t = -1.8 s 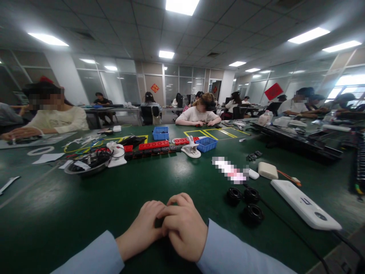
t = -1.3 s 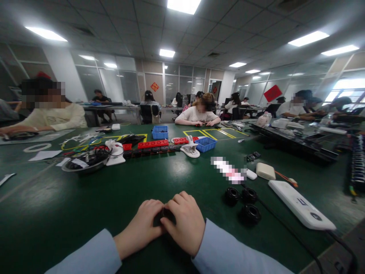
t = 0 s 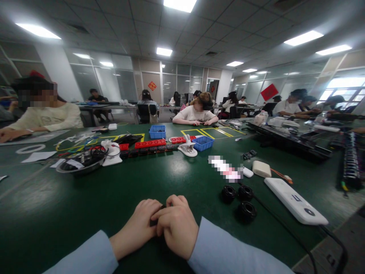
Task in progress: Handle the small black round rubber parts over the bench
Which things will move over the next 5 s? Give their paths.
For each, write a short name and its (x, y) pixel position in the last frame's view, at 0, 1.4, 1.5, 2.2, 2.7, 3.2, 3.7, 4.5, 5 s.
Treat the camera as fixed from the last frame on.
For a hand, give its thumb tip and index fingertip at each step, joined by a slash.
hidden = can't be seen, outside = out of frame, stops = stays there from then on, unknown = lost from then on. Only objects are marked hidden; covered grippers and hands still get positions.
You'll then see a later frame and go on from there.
left hand: (158, 222)/(162, 219) (160, 221)/(163, 215) (160, 221)/(164, 215) (166, 226)/(162, 217) (163, 224)/(162, 217) (160, 223)/(162, 218) (159, 222)/(162, 216) (166, 225)/(162, 217) (163, 224)/(164, 213)
right hand: (163, 223)/(161, 238) (164, 218)/(160, 214) (165, 219)/(160, 215) (170, 215)/(160, 215) (157, 219)/(162, 207) (160, 218)/(162, 213) (164, 220)/(158, 214) (167, 217)/(157, 223) (157, 220)/(158, 210)

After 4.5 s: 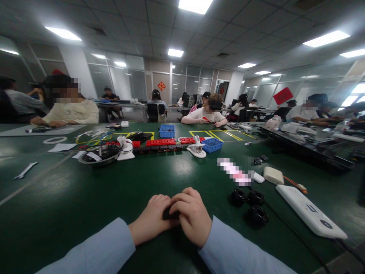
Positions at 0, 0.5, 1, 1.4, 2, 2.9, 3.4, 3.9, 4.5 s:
right hand: (181, 212)/(171, 216) (170, 214)/(171, 205) (172, 214)/(169, 205) (177, 216)/(167, 227) (174, 205)/(176, 195) (174, 210)/(171, 206) (182, 209)/(172, 221) (175, 210)/(174, 197) (174, 212)/(174, 207)

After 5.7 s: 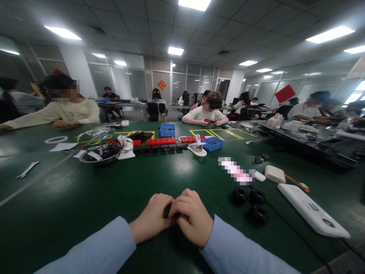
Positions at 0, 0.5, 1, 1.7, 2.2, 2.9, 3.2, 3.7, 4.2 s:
right hand: (183, 216)/(171, 220) (172, 209)/(176, 203) (173, 211)/(176, 205) (181, 212)/(170, 210) (179, 208)/(171, 202) (171, 208)/(173, 200) (171, 208)/(173, 200) (178, 207)/(166, 208) (180, 199)/(174, 193)

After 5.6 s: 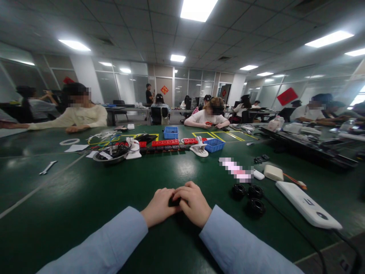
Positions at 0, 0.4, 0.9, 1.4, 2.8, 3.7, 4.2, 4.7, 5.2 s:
right hand: (182, 200)/(174, 203) (186, 196)/(178, 195) (177, 198)/(181, 194) (177, 198)/(181, 195) (184, 207)/(177, 209) (177, 199)/(179, 193) (178, 198)/(179, 194) (178, 198)/(179, 194) (182, 200)/(174, 196)

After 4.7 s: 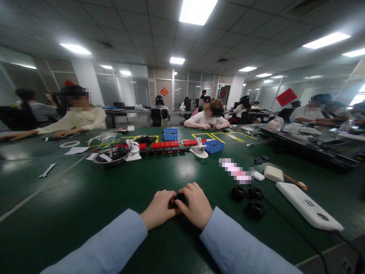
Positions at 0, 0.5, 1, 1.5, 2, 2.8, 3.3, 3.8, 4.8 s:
right hand: (178, 200)/(178, 196) (181, 202)/(173, 198) (183, 208)/(175, 217) (180, 200)/(177, 190) (177, 199)/(179, 196) (177, 199)/(178, 196) (179, 200)/(174, 197) (181, 204)/(173, 214) (176, 200)/(177, 196)

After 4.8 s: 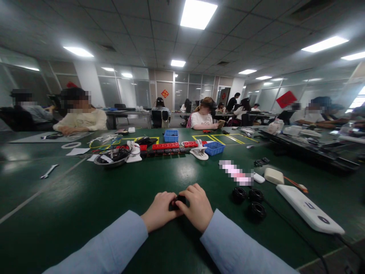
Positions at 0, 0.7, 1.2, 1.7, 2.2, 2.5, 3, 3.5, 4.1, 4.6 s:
right hand: (177, 201)/(178, 198) (178, 201)/(178, 199) (182, 205)/(174, 203) (184, 210)/(176, 218) (181, 200)/(180, 190) (178, 202)/(179, 198) (178, 203)/(179, 198) (181, 204)/(176, 200) (186, 206)/(174, 209) (184, 207)/(175, 213)

